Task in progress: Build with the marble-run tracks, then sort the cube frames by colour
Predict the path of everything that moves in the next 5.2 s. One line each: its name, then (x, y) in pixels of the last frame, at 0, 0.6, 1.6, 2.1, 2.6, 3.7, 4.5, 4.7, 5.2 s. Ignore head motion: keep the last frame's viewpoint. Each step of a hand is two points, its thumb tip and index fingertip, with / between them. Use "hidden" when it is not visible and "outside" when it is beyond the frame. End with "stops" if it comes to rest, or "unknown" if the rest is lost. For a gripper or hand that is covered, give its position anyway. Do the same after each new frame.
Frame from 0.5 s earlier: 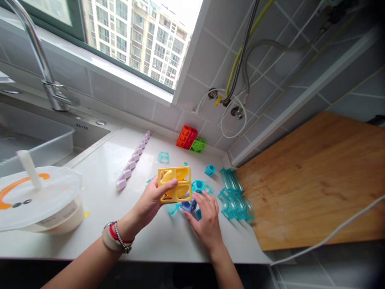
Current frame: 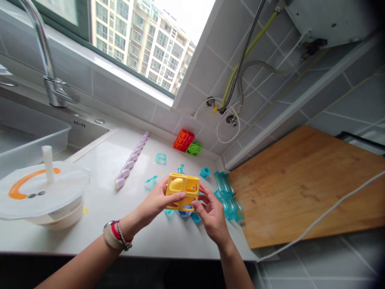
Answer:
yellow 2x2 cube frame block: (183, 193) (181, 192) (183, 197) (183, 199) (183, 199) (182, 205) (190, 205) (192, 215) (192, 221)
left hand: (187, 195)/(185, 182) (185, 194)/(187, 185) (187, 192)/(189, 187) (186, 195)/(189, 192) (186, 206)/(188, 190) (185, 212)/(191, 196) (192, 222)/(195, 195) (195, 233)/(197, 206) (193, 239)/(199, 219)
right hand: (194, 203)/(199, 183) (193, 202)/(191, 188) (194, 199)/(192, 193) (195, 199)/(195, 186) (197, 196)/(197, 184) (199, 205)/(194, 188) (196, 223)/(201, 189) (190, 236)/(197, 201) (187, 244)/(193, 207)

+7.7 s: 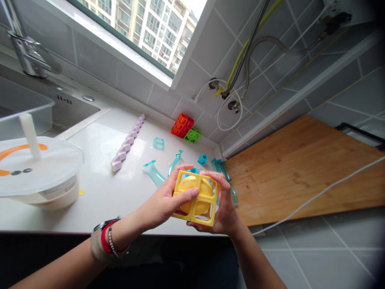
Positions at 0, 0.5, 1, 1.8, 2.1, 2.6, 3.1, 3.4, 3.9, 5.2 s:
yellow 2x2 cube frame block: (196, 197) (198, 193) (198, 193) (191, 193) (191, 192) (190, 192) (189, 192) (188, 192) (189, 193) (191, 188)
left hand: (199, 187)/(192, 170) (199, 213)/(198, 179) (200, 211)/(201, 179) (183, 168)/(196, 173) (182, 170)/(193, 174) (181, 169)/(194, 175) (181, 168)/(192, 176) (185, 171)/(191, 176) (195, 187)/(192, 179) (179, 164)/(188, 167)
right hand: (188, 228)/(211, 176) (192, 222)/(215, 173) (192, 220)/(214, 173) (188, 220)/(207, 174) (187, 217)/(206, 175) (188, 214)/(204, 176) (188, 212)/(202, 177) (188, 211)/(202, 176) (188, 215)/(202, 176) (190, 209)/(205, 172)

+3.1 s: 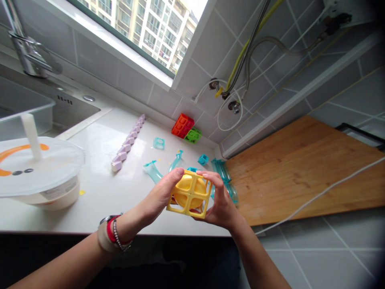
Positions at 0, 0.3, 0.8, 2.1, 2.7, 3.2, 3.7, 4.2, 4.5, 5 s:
yellow 2x2 cube frame block: (189, 193) (189, 193) (189, 193) (192, 189) (191, 188) (193, 191) (194, 190) (197, 184) (200, 181) (200, 188)
left hand: (182, 169)/(193, 176) (186, 171)/(191, 176) (196, 188)/(193, 179) (179, 164)/(189, 167) (195, 190)/(187, 167) (195, 205)/(197, 173) (196, 205)/(197, 177) (194, 203)/(192, 166) (193, 196)/(194, 165) (195, 207)/(197, 170)
right hand: (189, 213)/(203, 178) (189, 212)/(203, 176) (188, 215)/(203, 176) (190, 209)/(206, 172) (188, 209)/(204, 173) (200, 203)/(198, 180) (201, 204)/(198, 179) (205, 183)/(202, 168) (212, 167)/(203, 161) (209, 174)/(202, 168)

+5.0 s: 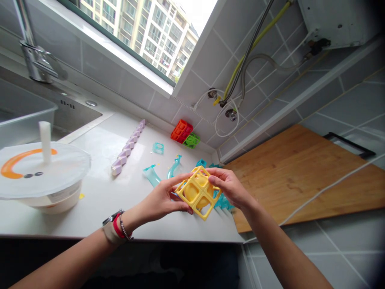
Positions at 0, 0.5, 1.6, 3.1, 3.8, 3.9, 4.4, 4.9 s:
yellow 2x2 cube frame block: (199, 192) (205, 189) (203, 148) stops
teal cube frame: (190, 177) (190, 177) (190, 177) (190, 177) (201, 160) (206, 158) stops
left hand: (193, 211)/(196, 174) (196, 205)/(191, 168) (191, 195)/(192, 203) (190, 206)/(190, 211) stops
right hand: (208, 178)/(200, 173) (213, 179)/(208, 169) (204, 146)/(205, 144) (194, 169)/(194, 165) (205, 168)/(204, 159) (209, 165)/(208, 156) stops

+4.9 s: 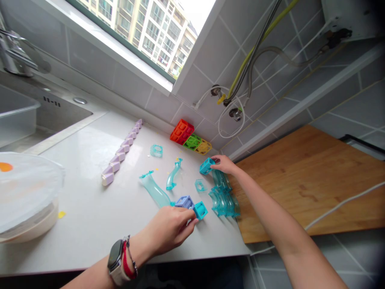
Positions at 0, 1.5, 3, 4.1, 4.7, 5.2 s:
teal cube frame: (200, 210) hidden hidden (200, 211) (202, 210) (217, 205)
teal cube frame: (209, 164) (217, 220) (222, 230) (187, 185) (192, 192) (194, 193)
teal cube frame: (205, 169) (194, 224) (199, 233) (186, 204) (194, 211) (195, 212)
left hand: (195, 222)/(193, 228) (198, 239)/(207, 206) (204, 254)/(211, 215) (191, 189)/(191, 185) (194, 195)/(190, 192) (197, 197)/(191, 190)
right hand: (211, 167)/(210, 160) (221, 238)/(220, 204) (225, 246)/(226, 212) (200, 222)/(201, 200) (206, 217)/(208, 206) (222, 214)/(220, 206)

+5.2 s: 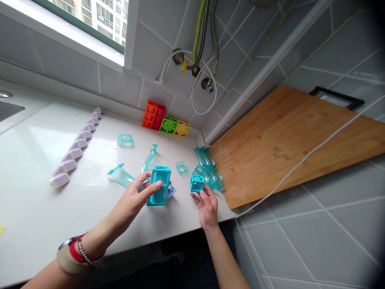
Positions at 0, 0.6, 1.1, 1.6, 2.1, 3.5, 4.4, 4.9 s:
teal cube frame: (197, 183) (200, 188) (199, 168) (189, 180) (186, 182) (185, 179) (183, 138) (133, 110)
teal cube frame: (161, 177) (162, 174) (168, 170) (168, 176) (171, 180) (170, 177) (168, 142) (130, 119)
teal cube frame: (158, 195) (153, 184) (152, 169) (153, 174) (156, 178) (157, 175) (155, 145) (127, 128)
left hand: (163, 180)/(163, 175) (165, 181)/(156, 167) (161, 180)/(171, 161) (159, 183)/(172, 166) (161, 187)/(175, 171) (164, 185)/(173, 171) (153, 187)/(152, 158) (150, 179)/(153, 168)
right hand: (202, 191)/(202, 183) (195, 194)/(201, 188) (192, 176)/(200, 161) (184, 184)/(190, 173) (180, 188)/(187, 175) (182, 187)/(190, 165) (173, 149)/(177, 138) (133, 122)/(132, 103)

